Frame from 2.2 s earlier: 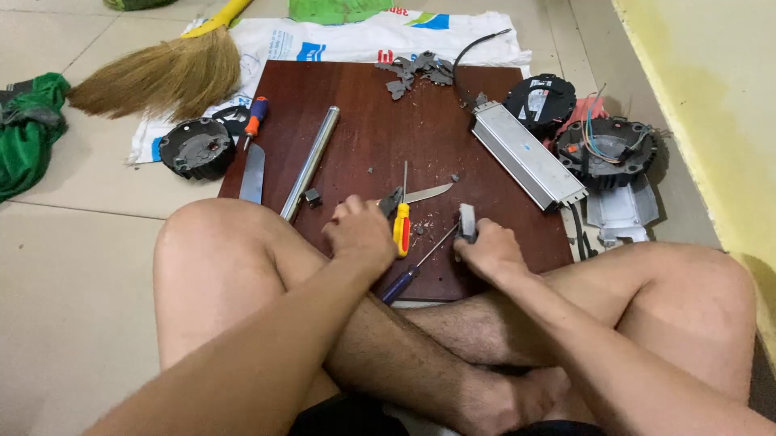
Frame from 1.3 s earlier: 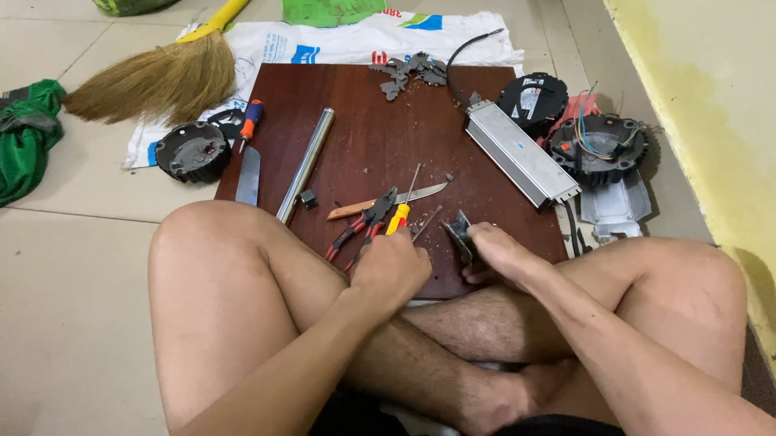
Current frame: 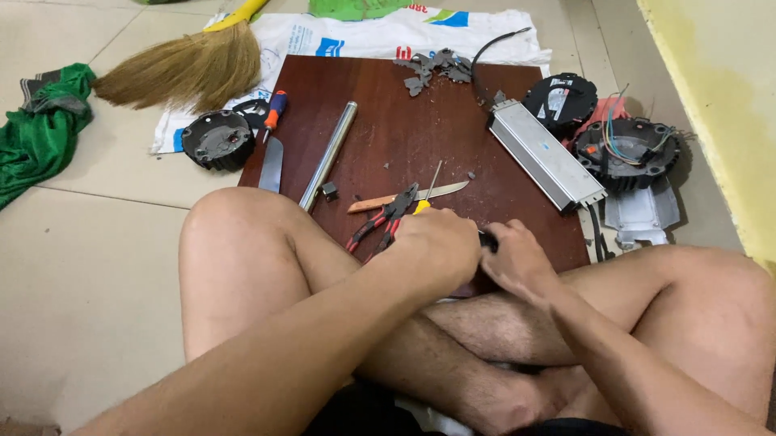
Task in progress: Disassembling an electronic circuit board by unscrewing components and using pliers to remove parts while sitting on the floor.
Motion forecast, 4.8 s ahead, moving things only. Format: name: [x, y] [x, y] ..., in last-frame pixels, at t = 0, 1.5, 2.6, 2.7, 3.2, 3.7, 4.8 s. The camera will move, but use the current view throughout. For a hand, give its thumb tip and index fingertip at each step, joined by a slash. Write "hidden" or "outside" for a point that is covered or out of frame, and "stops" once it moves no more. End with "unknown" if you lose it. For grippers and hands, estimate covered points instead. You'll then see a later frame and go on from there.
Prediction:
small circuit board module with metal plate: [487, 240] [471, 236] [472, 240] [472, 239] [475, 239] [502, 213] [495, 222]
purple-handled screwdriver: hidden [462, 256] [437, 247] [434, 243] [414, 242] [416, 226] [435, 238]
left hand: [450, 247]/[454, 251] [459, 288]/[455, 278] [436, 256]/[437, 247] [433, 249]/[436, 242] [407, 240]/[412, 237] [409, 240]/[408, 236] [420, 251]/[419, 246]
right hand: [486, 251]/[484, 234] [477, 250]/[481, 231] [478, 254]/[482, 237] [479, 254]/[480, 231] [483, 252]/[478, 233] [515, 212]/[495, 219] [501, 210]/[501, 226]

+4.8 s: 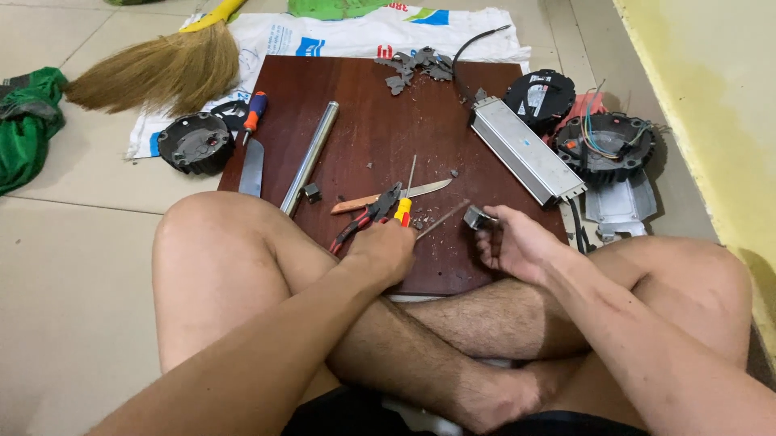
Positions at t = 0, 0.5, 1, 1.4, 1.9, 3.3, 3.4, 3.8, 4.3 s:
small circuit board module with metal plate: [479, 219] [471, 219] [449, 233] [439, 248] [438, 264] [453, 249] [455, 244] [468, 231] [472, 232]
purple-handled screwdriver: [420, 237] [413, 232] [432, 218] [432, 218] [432, 218] [432, 218] [432, 218] [426, 228] [431, 236]
left hand: [405, 250]/[404, 245] [407, 244]/[401, 236] [459, 237]/[445, 235] [445, 250]/[441, 248] [445, 252]/[437, 258] [439, 228]/[433, 240] [437, 225]/[430, 235] [413, 243]/[413, 234] [415, 237]/[431, 241]
right hand: [484, 207]/[485, 224] [481, 212]/[476, 225] [474, 206]/[462, 250] [450, 235]/[444, 242] [453, 234]/[452, 250] [450, 241]/[452, 251] [458, 237]/[455, 243] [481, 239]/[477, 221] [474, 250]/[478, 234]

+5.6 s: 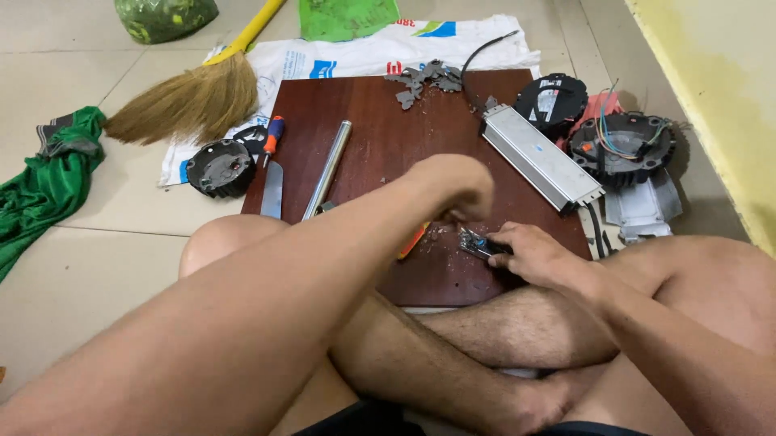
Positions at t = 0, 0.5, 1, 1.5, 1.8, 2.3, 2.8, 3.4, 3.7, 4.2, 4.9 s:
purple-handled screwdriver: [458, 223] [446, 239] [435, 254] [455, 276] [463, 287] [451, 266] [439, 259] [459, 256] stops
left hand: [459, 212]/[444, 233] [441, 256]/[428, 256] [430, 262]/[429, 261] [460, 284]/[469, 279] [461, 275]/[472, 279] [457, 277]/[459, 269] [427, 275]/[429, 270] [436, 285]/[439, 278] [498, 281]/[495, 272] [464, 268]/[467, 273] [464, 279]/[465, 267]

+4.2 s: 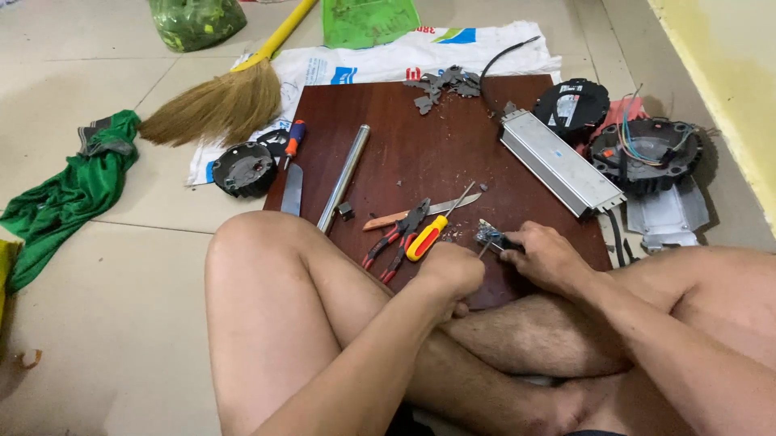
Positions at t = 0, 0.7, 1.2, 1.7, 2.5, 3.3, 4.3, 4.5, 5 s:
purple-handled screwdriver: [480, 256] [474, 260] [465, 260] [433, 247] [463, 278] [445, 251] [464, 267] [454, 262] [447, 256]
left hand: [476, 271]/[480, 277] [477, 283]/[478, 271] [466, 272]/[467, 264] [436, 248]/[438, 255] [490, 306]/[504, 300] [442, 254]/[451, 259] [488, 284]/[503, 283] [472, 271]/[474, 262] [461, 268]/[467, 264]
right hand: [505, 254]/[503, 250] [502, 252]/[501, 241] [499, 258]/[499, 240] [504, 261]/[494, 250] [507, 259]/[499, 237] [504, 266]/[507, 248] [512, 252]/[517, 236] [511, 248]/[516, 229] [510, 254]/[509, 229]

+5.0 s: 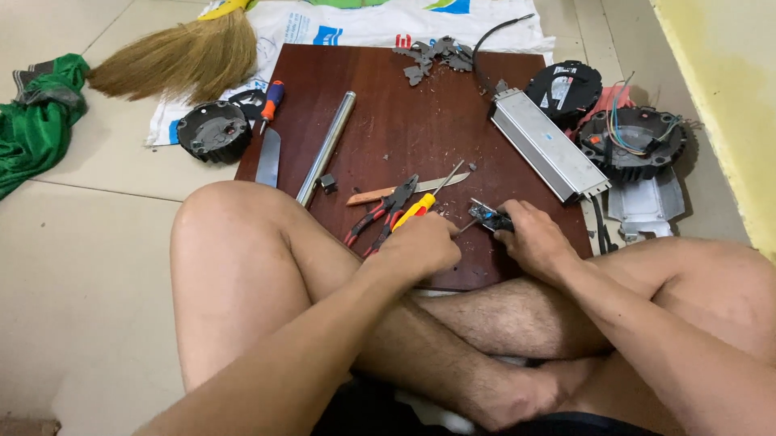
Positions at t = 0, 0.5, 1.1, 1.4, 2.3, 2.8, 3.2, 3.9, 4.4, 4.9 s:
small circuit board module with metal plate: [490, 219] [487, 218] [486, 220] [492, 216] [531, 215] [518, 222] [519, 222] [516, 229] stops
purple-handled screwdriver: [453, 236] [472, 236] hidden hidden [427, 209] stops
yellow and red screwdriver: [426, 202] [426, 202] [426, 202] [426, 202] [434, 197] [458, 221] [466, 223] [464, 248] [468, 245] [476, 228]
left hand: [452, 249]/[457, 245] [467, 255]/[469, 255] [474, 242]/[465, 243] [485, 261]/[486, 263] [414, 212]/[418, 214] [456, 226]/[467, 226] [462, 229]/[467, 229] [467, 236]/[470, 248] [478, 231]/[472, 237] [455, 250]/[461, 237]
right hand: [497, 236]/[498, 211] [488, 237]/[499, 216] [488, 242]/[500, 235] [500, 232]/[508, 233] [543, 184]/[515, 205] [517, 187]/[504, 215] [518, 186]/[502, 216] [506, 199]/[509, 204] [508, 208]/[497, 220] [507, 200]/[500, 223]

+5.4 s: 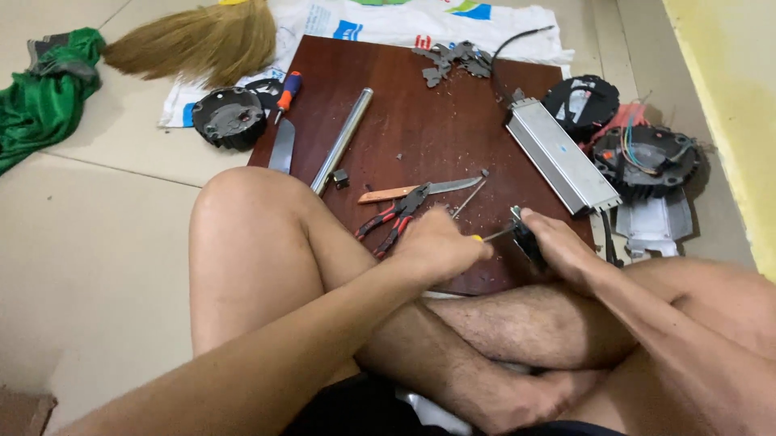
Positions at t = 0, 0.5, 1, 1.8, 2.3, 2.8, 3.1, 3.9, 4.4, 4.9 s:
yellow and red screwdriver: [478, 240] [480, 245] [489, 236] [471, 243] [462, 251] [495, 238] [469, 236] [477, 223] [469, 224] [448, 231]
left hand: [490, 250]/[461, 243] [474, 227]/[474, 250] [463, 257]/[474, 237] [465, 257]/[458, 239] [455, 242]/[460, 260] [476, 239]/[466, 250] [485, 246]/[454, 245] [475, 218]/[451, 208] [454, 232]/[453, 201] [439, 249]/[431, 220]
right hand: [521, 212]/[521, 217] [522, 214]/[515, 222] [518, 211]/[509, 231] [516, 215]/[512, 224] [525, 211]/[520, 212] [515, 217]/[519, 221] [512, 220]/[503, 221] [521, 217]/[514, 230] stops

